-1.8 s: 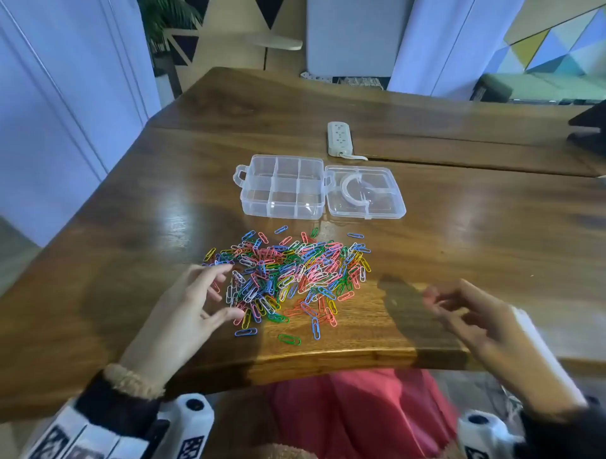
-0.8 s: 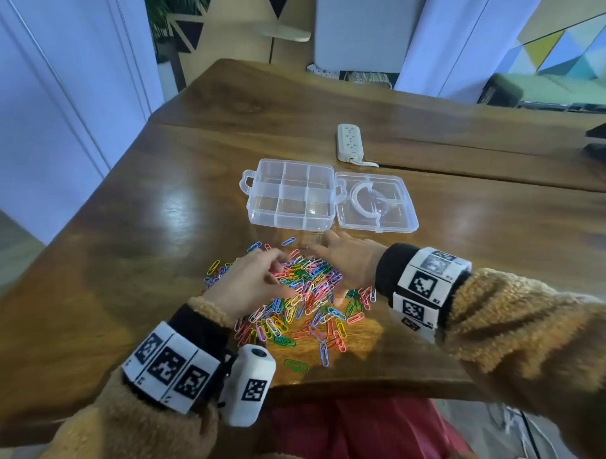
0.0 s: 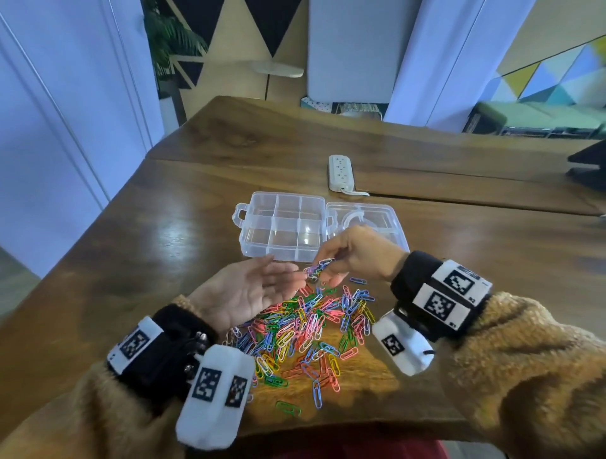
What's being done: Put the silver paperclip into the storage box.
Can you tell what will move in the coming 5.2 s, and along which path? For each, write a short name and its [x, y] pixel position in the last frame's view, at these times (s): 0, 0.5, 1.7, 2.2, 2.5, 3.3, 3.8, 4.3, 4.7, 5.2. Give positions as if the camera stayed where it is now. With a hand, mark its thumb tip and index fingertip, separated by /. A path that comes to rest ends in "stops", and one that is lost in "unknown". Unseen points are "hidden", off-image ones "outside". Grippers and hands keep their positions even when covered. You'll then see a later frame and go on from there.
handful of mixed paperclips: [319, 269] [287, 277] [299, 277] [301, 276] [295, 277] [288, 274] [282, 276] stops
silver paperclips: hidden hidden [306, 251] [316, 229] [326, 240] [319, 248] [314, 241] [308, 238] [311, 242] [303, 248]
left hand: [272, 253]/[296, 270] [295, 257]/[322, 254] [298, 238]/[329, 236] [298, 232]/[340, 253] [313, 260]/[336, 254] [308, 268]/[334, 255] [278, 241]/[319, 259] [284, 247]/[306, 243] [287, 244]/[318, 248] [285, 245]/[315, 250]
right hand: [323, 276]/[314, 270] [308, 264]/[286, 257] [293, 256]/[292, 239] [307, 234]/[306, 230] [319, 242]/[313, 239] [307, 261]/[304, 260] [313, 239]/[299, 236] [286, 251]/[283, 250] [290, 261]/[289, 255] [301, 253]/[285, 261]

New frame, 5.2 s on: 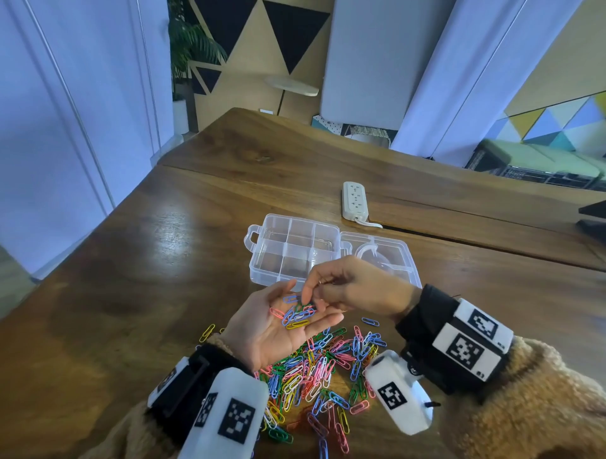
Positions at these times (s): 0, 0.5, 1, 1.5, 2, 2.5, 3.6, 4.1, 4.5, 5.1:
handful of mixed paperclips: [296, 315] [294, 315] [297, 314] [294, 312] [294, 308] [293, 306] [288, 307] [291, 306] [292, 306] [286, 305]
silver paperclips: [322, 288] [314, 295] [315, 279] [322, 283] [326, 271] [325, 275] [323, 280] [328, 270] [317, 279] [319, 272]
right hand: [318, 293]/[301, 301] [295, 310]/[292, 302] [296, 293]/[297, 291] [305, 295]/[302, 293] [303, 282]/[298, 284] [304, 292]/[305, 289] [305, 296]/[298, 293] [310, 283]/[303, 282] [307, 287]/[298, 284] [309, 260]/[302, 271]

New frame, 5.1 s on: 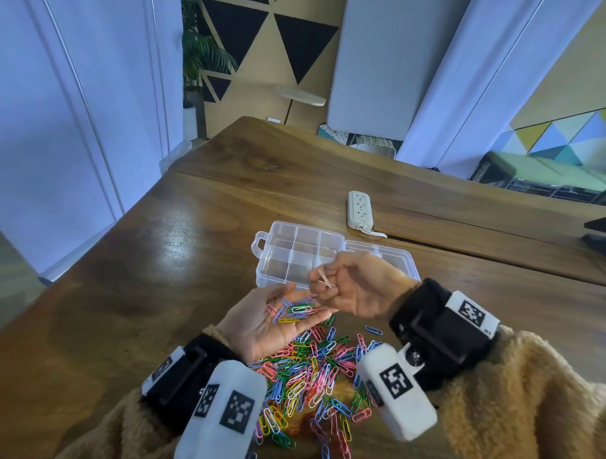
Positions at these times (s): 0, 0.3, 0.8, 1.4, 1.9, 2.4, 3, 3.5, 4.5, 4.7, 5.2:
clear plastic storage box: [327, 254] [327, 254] [327, 254] [327, 254] [339, 255] [352, 276] stops
handful of mixed paperclips: [292, 311] [290, 316] [292, 314] [272, 308] [250, 290] [242, 290] [262, 294] [290, 302] [293, 311] [289, 313] [297, 311]
silver paperclips: [325, 279] [317, 283] [312, 284] [333, 264] [335, 299] stops
left hand: [299, 283]/[330, 294] [308, 287]/[334, 291] [304, 287]/[337, 293] [293, 286]/[312, 299] [271, 264]/[292, 276] [262, 273]/[283, 276] [263, 261]/[302, 278] [294, 264]/[329, 283] [283, 263]/[314, 290] [278, 264]/[303, 285] [313, 278]/[335, 289]
right hand: [315, 267]/[308, 278] [298, 313]/[300, 303] [304, 298]/[307, 298] [329, 261]/[322, 266] [320, 286]/[320, 283] [333, 308]/[325, 309] [332, 306]/[322, 305] [306, 286]/[298, 284] [287, 305]/[288, 292] [288, 306]/[283, 296] [306, 287]/[302, 281]

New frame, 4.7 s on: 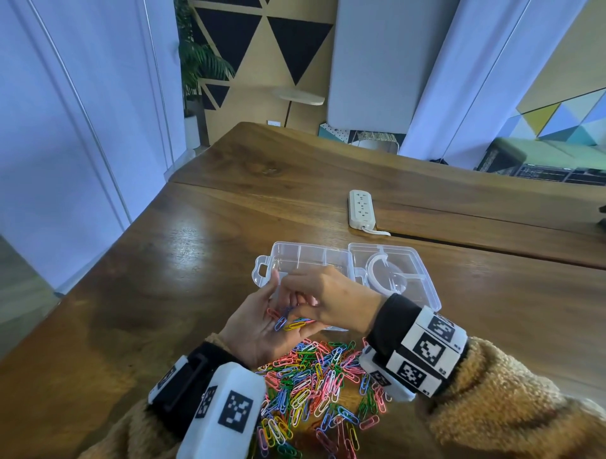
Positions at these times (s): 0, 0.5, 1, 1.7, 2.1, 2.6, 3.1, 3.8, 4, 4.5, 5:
handful of mixed paperclips: [290, 321] [295, 320] [288, 316] [274, 320] [243, 315] [248, 307] [268, 310] [240, 324] [239, 324] [250, 315] [253, 311]
blue paperclips: [282, 320] [292, 316] [302, 312] [317, 282] [307, 285] [307, 305] stops
green paperclips: hidden [305, 315] [294, 315] [281, 315] [250, 309] [256, 300] [274, 301] [281, 282] hidden hidden hidden
left hand: [276, 271]/[301, 292] [310, 286]/[334, 295] [300, 288]/[312, 303] [282, 289]/[313, 305] [247, 284]/[284, 292] [246, 266]/[286, 282] [254, 259]/[302, 282] [245, 282]/[279, 293] [236, 283]/[279, 295] [245, 265]/[270, 275] [248, 260]/[278, 273]
right hand: [288, 314]/[282, 304] [305, 294]/[301, 288] [305, 314]/[299, 306] [316, 289]/[318, 280] [313, 289]/[311, 282] [320, 269]/[307, 279] [280, 300]/[274, 293] [290, 270]/[282, 277] [286, 276]/[276, 282] [255, 305]/[251, 299] [263, 304]/[265, 298]

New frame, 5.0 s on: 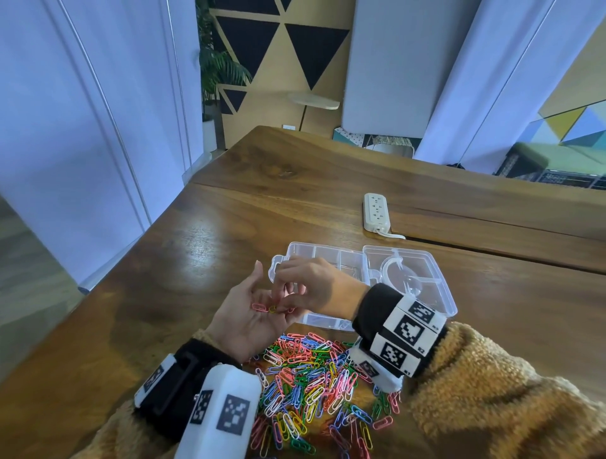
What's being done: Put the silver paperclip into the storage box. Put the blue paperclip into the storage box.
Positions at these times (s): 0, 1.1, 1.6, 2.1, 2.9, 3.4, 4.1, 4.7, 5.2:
pile of coloured paperclips: [317, 385] [317, 385] [317, 385] [304, 400] [332, 387] stops
small bunch of pink, green and yellow paperclips: hidden hidden hidden hidden hidden [299, 321] [319, 320] [317, 318] [314, 321]
left hand: [265, 258]/[294, 271] [311, 235]/[313, 247] [299, 263]/[305, 267] [256, 414]/[257, 326] [295, 308]/[301, 304] [310, 287]/[330, 287] [326, 284]/[362, 292] [319, 285]/[357, 295] [321, 289]/[351, 296]
right hand: [279, 300]/[281, 295] [335, 252]/[332, 255] [336, 280]/[327, 282] [306, 399]/[270, 324] [317, 323]/[310, 314] [303, 312]/[292, 304] [326, 311]/[322, 303] [334, 299]/[320, 293] [330, 312]/[318, 301]

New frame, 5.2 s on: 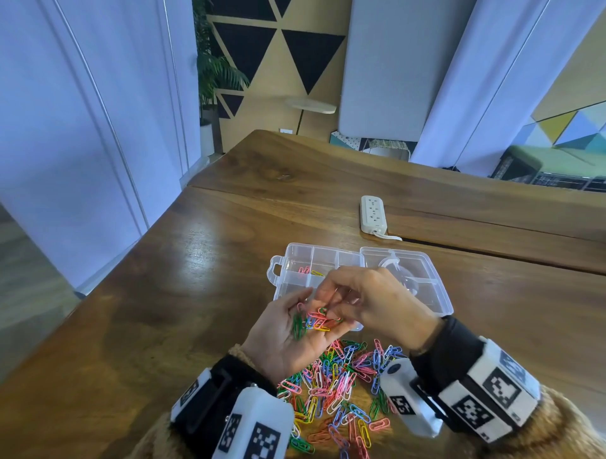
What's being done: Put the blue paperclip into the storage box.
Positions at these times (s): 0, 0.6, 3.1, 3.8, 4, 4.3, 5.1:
small bunch of pink, green and yellow paperclips: [313, 321] [317, 319] [252, 300] [287, 305] [292, 309] [295, 310] [302, 314]
left hand: [320, 289]/[350, 295] [321, 283]/[344, 287] [258, 285]/[282, 274] [266, 269]/[320, 285] [276, 267]/[323, 279] [280, 264]/[332, 281] [297, 264]/[347, 286]
right hand: [329, 312]/[317, 301] [330, 298]/[323, 296] [313, 277]/[312, 277] [295, 283]/[292, 279] [299, 292]/[294, 292] [309, 293]/[300, 286] [304, 310]/[309, 298]

